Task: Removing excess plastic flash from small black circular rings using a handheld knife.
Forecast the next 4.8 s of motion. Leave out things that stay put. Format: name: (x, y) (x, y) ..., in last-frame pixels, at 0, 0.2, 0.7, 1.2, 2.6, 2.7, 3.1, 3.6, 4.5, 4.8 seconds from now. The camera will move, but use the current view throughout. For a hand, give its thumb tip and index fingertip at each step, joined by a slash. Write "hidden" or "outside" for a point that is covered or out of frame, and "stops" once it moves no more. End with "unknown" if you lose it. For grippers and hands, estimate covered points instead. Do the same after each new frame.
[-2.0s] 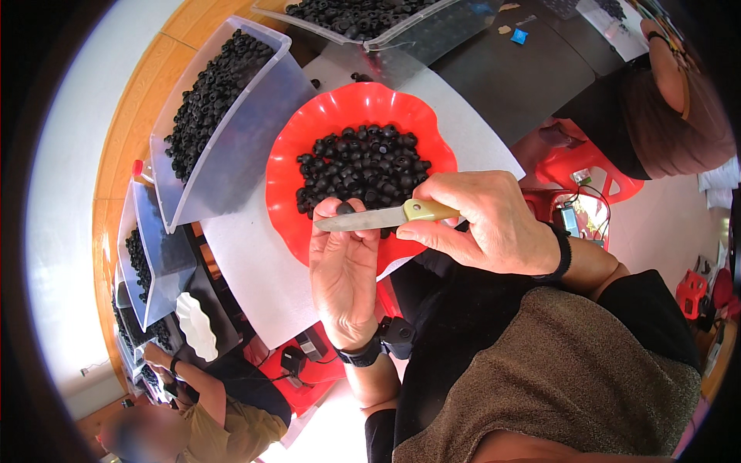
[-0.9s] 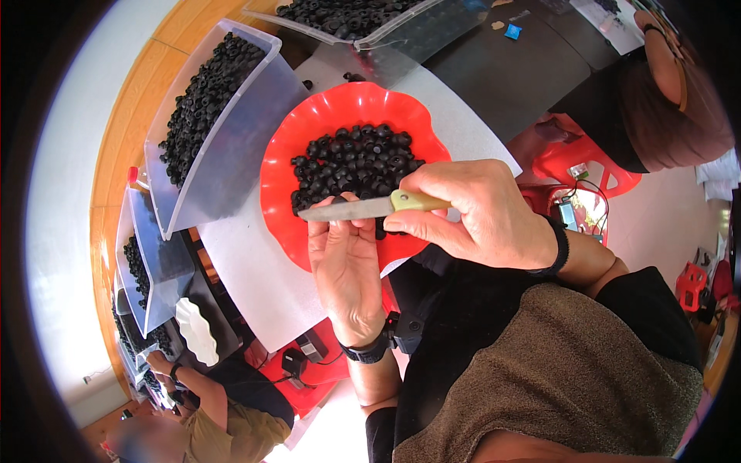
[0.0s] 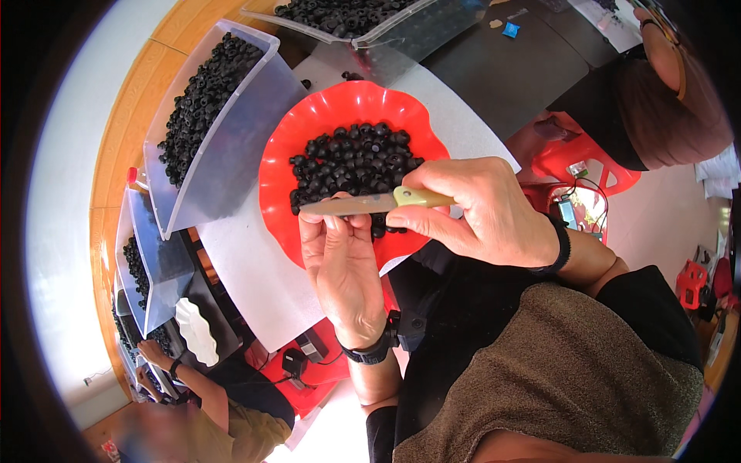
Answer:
small knife with pale green handle: (386, 201) (382, 213) (381, 207) (377, 171) (452, 109) (460, 102) (458, 112) (434, 155) (396, 234) (397, 230)
small black plastic ring: hidden hidden hidden hidden hidden hidden hidden (314, 170) (342, 222) (350, 226)
left hand: (331, 225)/(320, 200) (333, 224)/(322, 207) (332, 222)/(324, 204) (333, 220)/(329, 208) (270, 137)/(288, 127) (321, 150)/(327, 141) (374, 141)/(365, 130) (299, 181)/(308, 150) (323, 236)/(330, 204) (337, 241)/(334, 208)
right hand: (401, 222)/(417, 197) (402, 234)/(416, 210) (392, 228)/(420, 210) (385, 190)/(406, 172) (453, 139)/(447, 163) (460, 132)/(451, 155) (455, 141)/(450, 159) (438, 179)/(454, 189) (415, 256)/(418, 218) (412, 254)/(425, 221)

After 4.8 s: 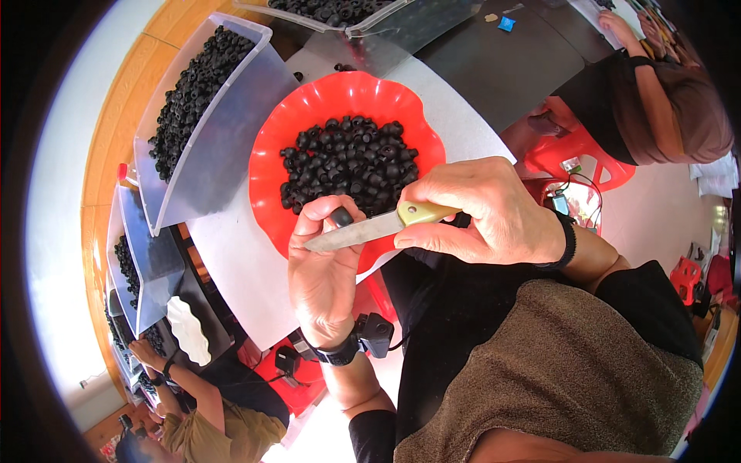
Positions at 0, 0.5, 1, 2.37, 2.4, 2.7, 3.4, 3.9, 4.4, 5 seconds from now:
small knife with pale green handle: (390, 221) (381, 200) (361, 195) (390, 208) (389, 209) (390, 212) (379, 206) (376, 206) (412, 158) (395, 209)
small black plastic ring: (342, 218) (336, 202) (361, 208) (347, 199) (348, 200) (348, 202) (344, 200) (344, 202) (338, 214) (341, 207)
left hand: (328, 233)/(325, 200) (331, 216)/(320, 180) (349, 213)/(337, 167) (340, 216)/(337, 192) (341, 217)/(337, 193) (345, 215)/(338, 193) (341, 214)/(328, 198) (338, 213)/(326, 203) (327, 222)/(327, 211) (335, 222)/(329, 207)
right hand: (406, 246)/(419, 213) (400, 218)/(415, 193) (380, 223)/(371, 188) (407, 232)/(408, 187) (407, 234)/(408, 190) (408, 234)/(413, 194) (401, 229)/(398, 186) (398, 230)/(395, 187) (417, 181)/(433, 163) (416, 231)/(414, 190)

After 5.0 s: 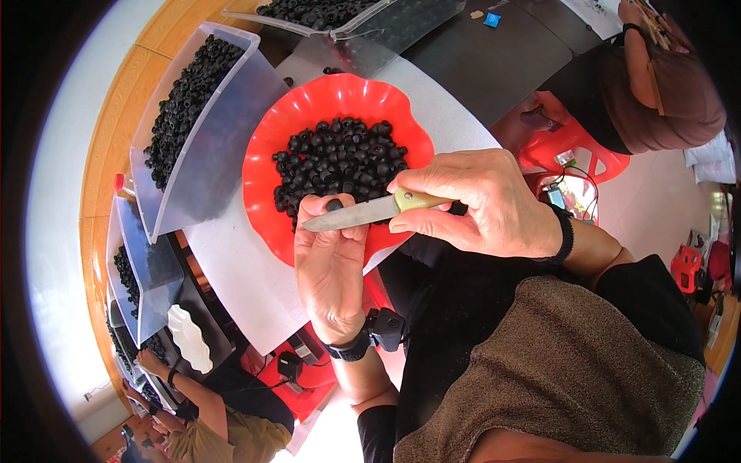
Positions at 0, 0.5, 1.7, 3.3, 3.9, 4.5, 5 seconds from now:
small knife with pale green handle: (387, 206) (387, 169) (402, 206) (398, 209) (393, 188) (364, 201) (398, 156)
small black plastic ring: (333, 206) (347, 214) (340, 209) (339, 211) (345, 218) (364, 223) (427, 219)
left hand: (328, 220)/(321, 207) (336, 219)/(334, 207) (330, 222)/(325, 210) (325, 226)/(320, 206) (334, 223)/(330, 208) (350, 223)/(332, 188) (416, 223)/(386, 181)
right hand: (408, 227)/(405, 186) (395, 192)/(411, 174) (418, 230)/(423, 195) (414, 225)/(419, 198) (401, 209)/(411, 188) (381, 234)/(370, 201) (412, 185)/(416, 208)

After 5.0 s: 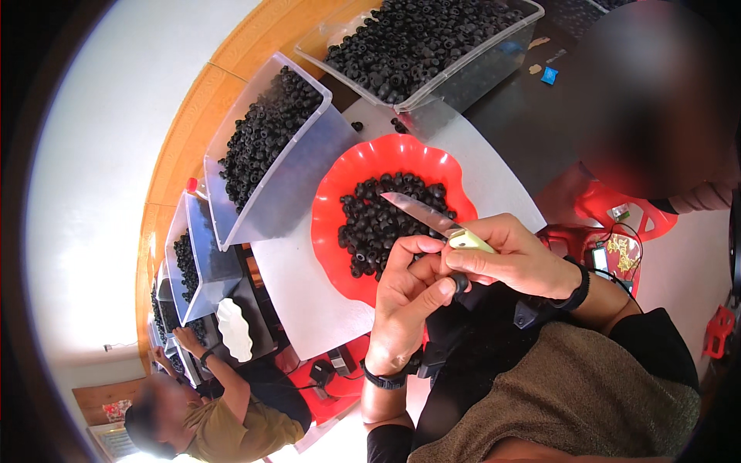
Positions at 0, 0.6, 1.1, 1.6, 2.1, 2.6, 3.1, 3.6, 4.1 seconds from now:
small knife with pale green handle: (442, 227) (492, 188) (496, 190) (461, 204) (421, 258) (403, 282) (442, 233) (434, 265) (435, 261)
small black plastic ring: hidden hidden hidden (415, 224) (411, 268) (404, 261) (396, 255) stops
left hand: (448, 285)/(432, 244) (205, 195)/(203, 187) (429, 195)/(426, 182) (410, 234)/(416, 210) (394, 268)/(403, 247) (401, 285)/(403, 254) (385, 262)/(396, 243) (386, 265)/(385, 248) (387, 267)/(382, 250)
right hand: (450, 254)/(452, 271) (488, 213)/(493, 221) (493, 216)/(494, 222) (465, 230)/(461, 215) (428, 268)/(417, 242) (415, 284)/(391, 267) (441, 263)/(449, 238) (446, 284)/(454, 259) (444, 278)/(454, 257)

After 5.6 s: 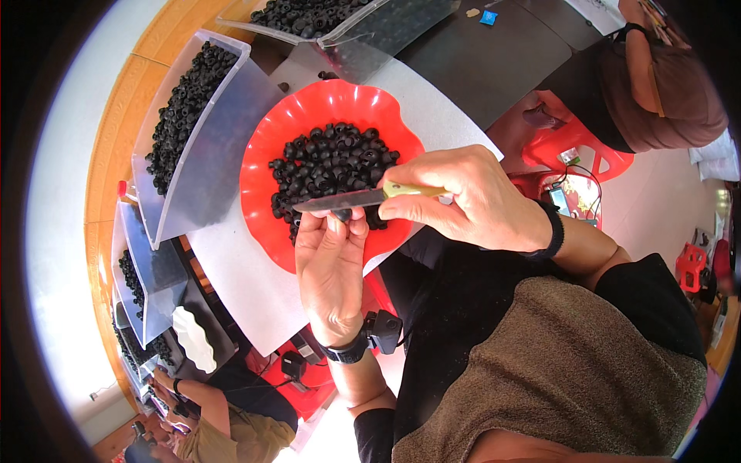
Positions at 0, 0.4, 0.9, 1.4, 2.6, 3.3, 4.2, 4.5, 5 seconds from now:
small knife with pale green handle: (376, 196) (382, 209) (383, 210) (385, 214) (374, 194) (362, 178) (425, 139) (431, 149) (419, 151)
left hand: (330, 219)/(326, 204) (331, 224)/(326, 208) (326, 224)/(322, 210) (322, 228)/(322, 211) (327, 225)/(324, 208) (371, 223)/(348, 187) (201, 188)/(204, 182) (316, 184)/(312, 167) (291, 186)/(286, 161)
right hand: (394, 214)/(397, 189) (402, 230)/(405, 197) (397, 227)/(404, 205) (403, 234)/(403, 200) (390, 217)/(390, 191) (373, 213)/(374, 226) (418, 171)/(415, 180) (424, 181)/(429, 190) (421, 178)/(417, 184)

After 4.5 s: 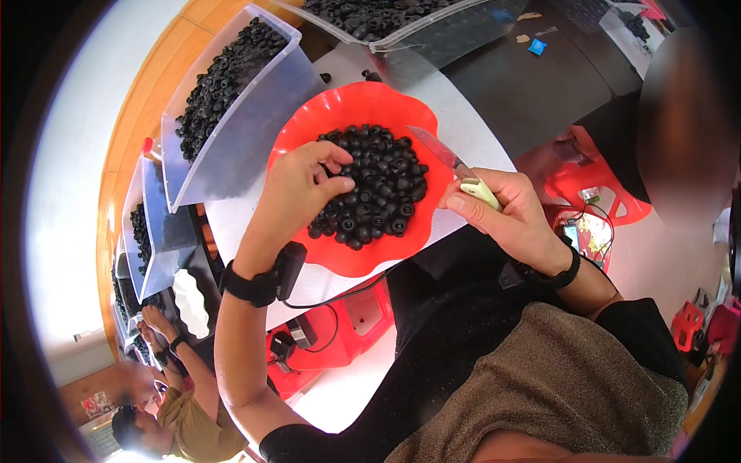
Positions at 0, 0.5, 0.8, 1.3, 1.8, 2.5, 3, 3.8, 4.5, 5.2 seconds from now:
small knife with pale green handle: (460, 171) (449, 171) (403, 208) (387, 228) (388, 222) (385, 193) (357, 190) (386, 227) (392, 200) (395, 222)
small black plastic ring: hidden hidden (328, 205) (330, 210) (334, 211) (358, 220) (371, 234) (351, 211) stops
left hand: (342, 180)/(342, 163) (320, 180)/(319, 154) (308, 217)/(317, 191) (308, 235)/(317, 198) (321, 234)/(321, 204) (346, 226)/(343, 198) (361, 230)/(348, 193) (339, 228)/(337, 203) stops
right hand: (448, 201)/(450, 209) (445, 198)/(441, 201) (420, 225)/(415, 203) (405, 250)/(407, 213) (406, 243)/(409, 208) (395, 215)/(402, 195) (367, 228)/(363, 230) (402, 249)/(410, 219) (401, 225)/(415, 210) (402, 245)/(421, 226)

